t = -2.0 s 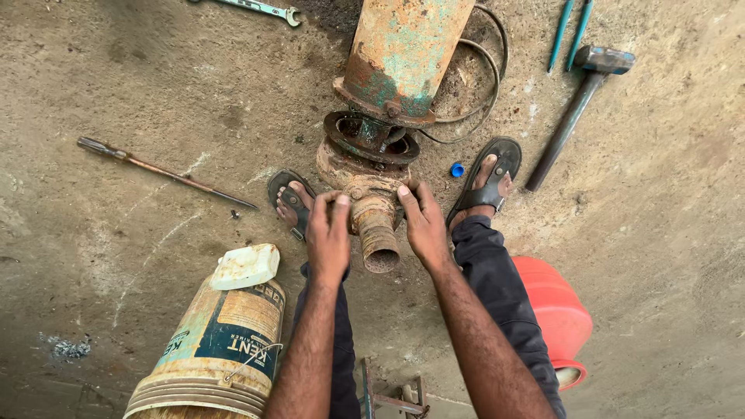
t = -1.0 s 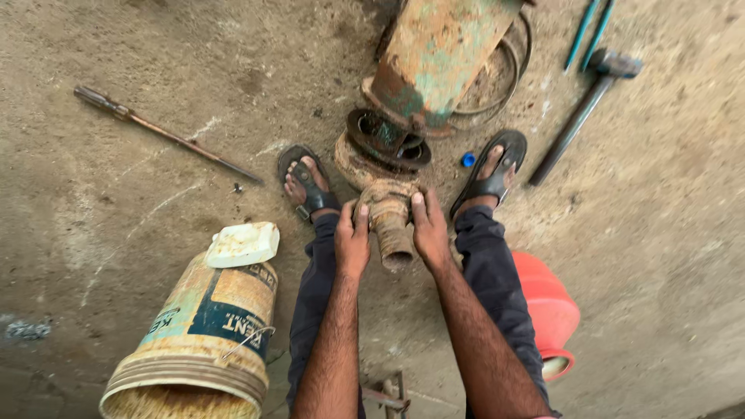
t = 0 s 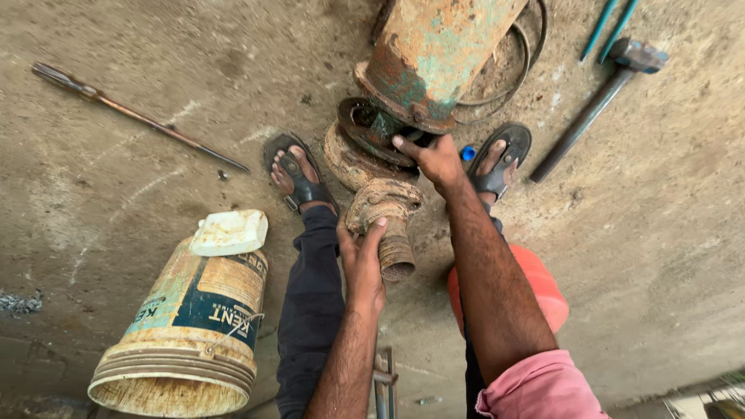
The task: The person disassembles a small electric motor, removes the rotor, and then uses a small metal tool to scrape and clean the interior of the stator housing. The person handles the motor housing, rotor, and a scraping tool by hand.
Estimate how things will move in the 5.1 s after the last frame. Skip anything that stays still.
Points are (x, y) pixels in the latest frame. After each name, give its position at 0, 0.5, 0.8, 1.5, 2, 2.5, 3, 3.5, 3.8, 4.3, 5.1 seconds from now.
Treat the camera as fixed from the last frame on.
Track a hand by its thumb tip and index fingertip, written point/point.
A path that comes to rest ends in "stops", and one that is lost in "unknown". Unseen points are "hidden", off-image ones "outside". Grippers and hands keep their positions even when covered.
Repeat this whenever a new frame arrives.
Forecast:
rotor with rusty pump head: (375, 172) (376, 170) (377, 171) (374, 164) (382, 153) (378, 173) (357, 229) (345, 180) (337, 180) (350, 186) (344, 189)
left hand: (382, 225)/(344, 214) (384, 227)/(351, 212) (381, 229)/(352, 218) (364, 207)/(356, 187) (367, 220)/(360, 190) (359, 240)/(357, 210) (339, 300)/(351, 297) (345, 273)/(364, 249) (341, 263)/(366, 239) (334, 256)/(350, 238) (367, 257)/(365, 244)
right hand: (364, 118)/(401, 116) (373, 112)/(387, 113) (388, 119)/(424, 113) (322, 150)/(366, 107) (309, 172)/(346, 102) (307, 187)/(332, 122) (308, 292)/(333, 237) (291, 256)/(298, 200) (286, 257)/(294, 197) (282, 229)/(300, 201) (239, 223)/(285, 188)

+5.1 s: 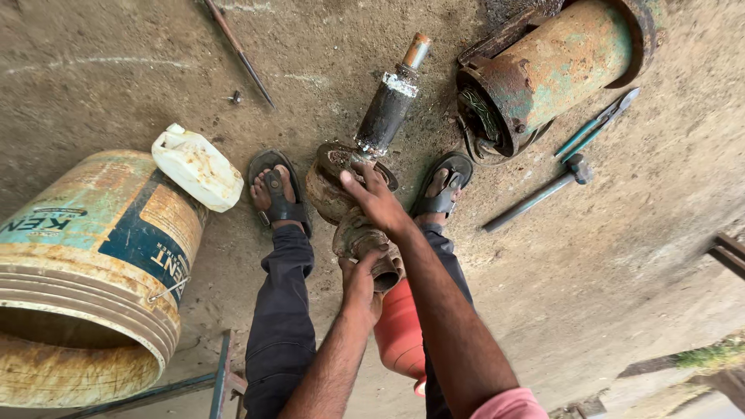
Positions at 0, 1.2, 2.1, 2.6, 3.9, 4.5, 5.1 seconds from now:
rotor with rusty pump head: (359, 172) (352, 161) (368, 159) (381, 162) stops
left hand: (386, 241)/(369, 231) (346, 228)/(366, 225) (357, 226)/(343, 202) (228, 349)/(197, 313) outside outside unknown
right hand: (321, 153)/(340, 143) (353, 214)/(366, 178) (446, 237)/(441, 171) (594, 346)/(619, 295) outside outside unknown

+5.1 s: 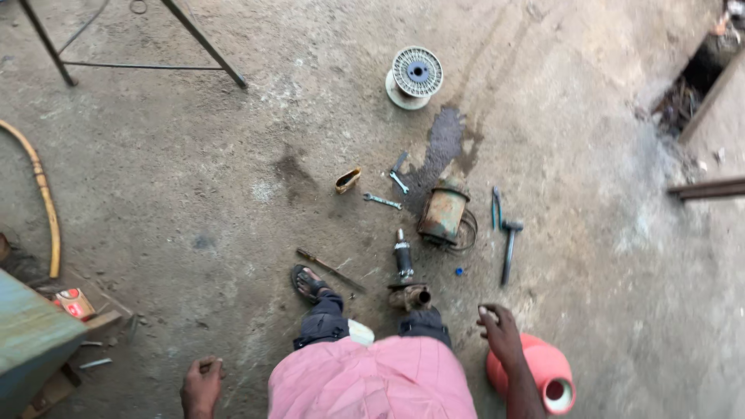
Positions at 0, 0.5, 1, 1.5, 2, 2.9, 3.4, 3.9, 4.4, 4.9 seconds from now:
left hand: (224, 342)/(214, 348) (248, 289)/(242, 285) (271, 200)/(260, 195) (338, 107)/(330, 98) (406, 31)/(404, 26) (489, 59)/(488, 56) (509, 48)/(507, 51) (512, 47)/(509, 52) (490, 50)/(491, 56) outside/(491, 3)
right hand: (466, 282)/(466, 279) (445, 343)/(448, 349) (454, 283)/(450, 294) (506, 228)/(497, 234) (432, 213)/(421, 227) (478, 206)/(474, 210) (425, 175)/(416, 180) (386, 117)/(378, 120) (349, 101)/(346, 106) (317, 80)/(317, 83)

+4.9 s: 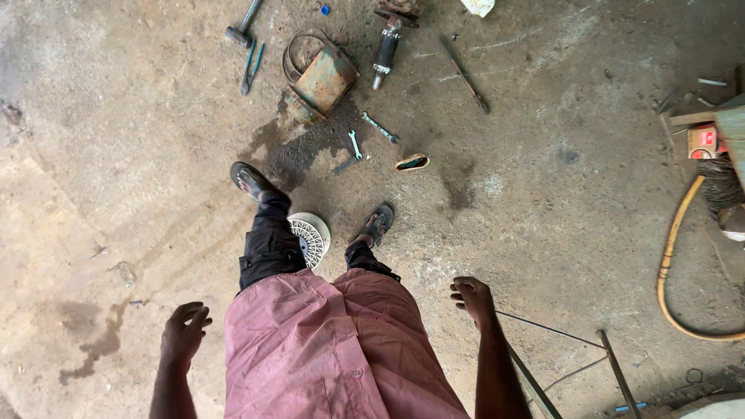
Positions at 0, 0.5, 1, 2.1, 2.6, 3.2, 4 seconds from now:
left hand: (210, 299)/(207, 293) (220, 276)/(215, 269) (234, 305)/(228, 299) (142, 209)/(147, 208) (169, 208)/(173, 209) (210, 207)/(208, 208) (302, 148)/(302, 143)
right hand: (446, 267)/(443, 267) (447, 269)/(445, 271) (445, 254)/(442, 252) (366, 215)/(367, 215) (384, 148)/(388, 154) (402, 89)/(402, 94) (316, 56)/(338, 36)

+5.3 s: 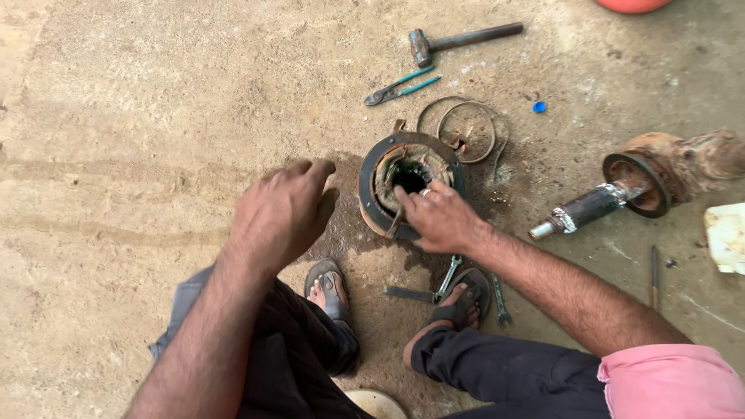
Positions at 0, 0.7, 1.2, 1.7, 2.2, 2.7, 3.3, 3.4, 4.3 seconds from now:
left hand: (336, 194)/(327, 173) (348, 177)/(329, 151) (356, 149)/(339, 171) (367, 212)/(360, 157) (359, 226)/(349, 195) (388, 258)/(340, 242) (370, 248)/(348, 161) (371, 245)/(348, 150) (385, 225)/(342, 149)
right hand: (406, 230)/(383, 173) (421, 231)/(402, 189) (423, 232)/(402, 193) (430, 237)/(415, 211) (494, 252)/(487, 241) (468, 260)/(466, 244) (470, 269)/(469, 250) (471, 269)/(470, 250) (463, 263)/(459, 245)

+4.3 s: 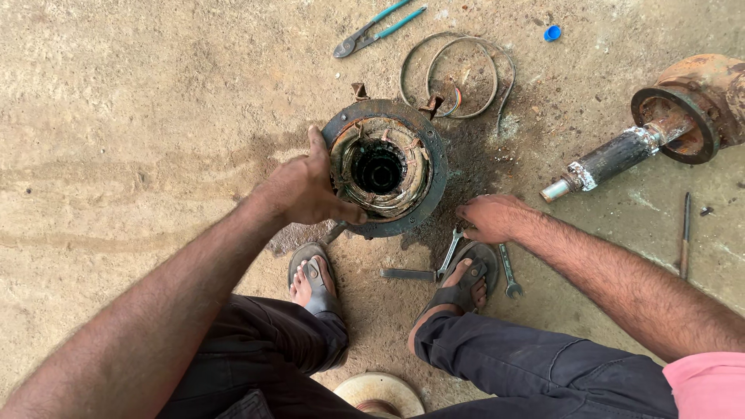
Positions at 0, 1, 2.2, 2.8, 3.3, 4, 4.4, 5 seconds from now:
left hand: (366, 215)/(305, 125) (323, 197)/(318, 139) (354, 126)/(354, 123) (363, 114)/(372, 116) (350, 123)/(360, 116) (343, 136)/(336, 126) (334, 143)/(328, 135) (337, 141)/(330, 133)
right hand: (464, 236)/(459, 214) (464, 231)/(458, 209) (465, 237)/(462, 216) (465, 239)/(461, 216) (464, 236)/(461, 215) (466, 240)/(463, 218) (468, 229)/(476, 216) (425, 211)/(413, 185)

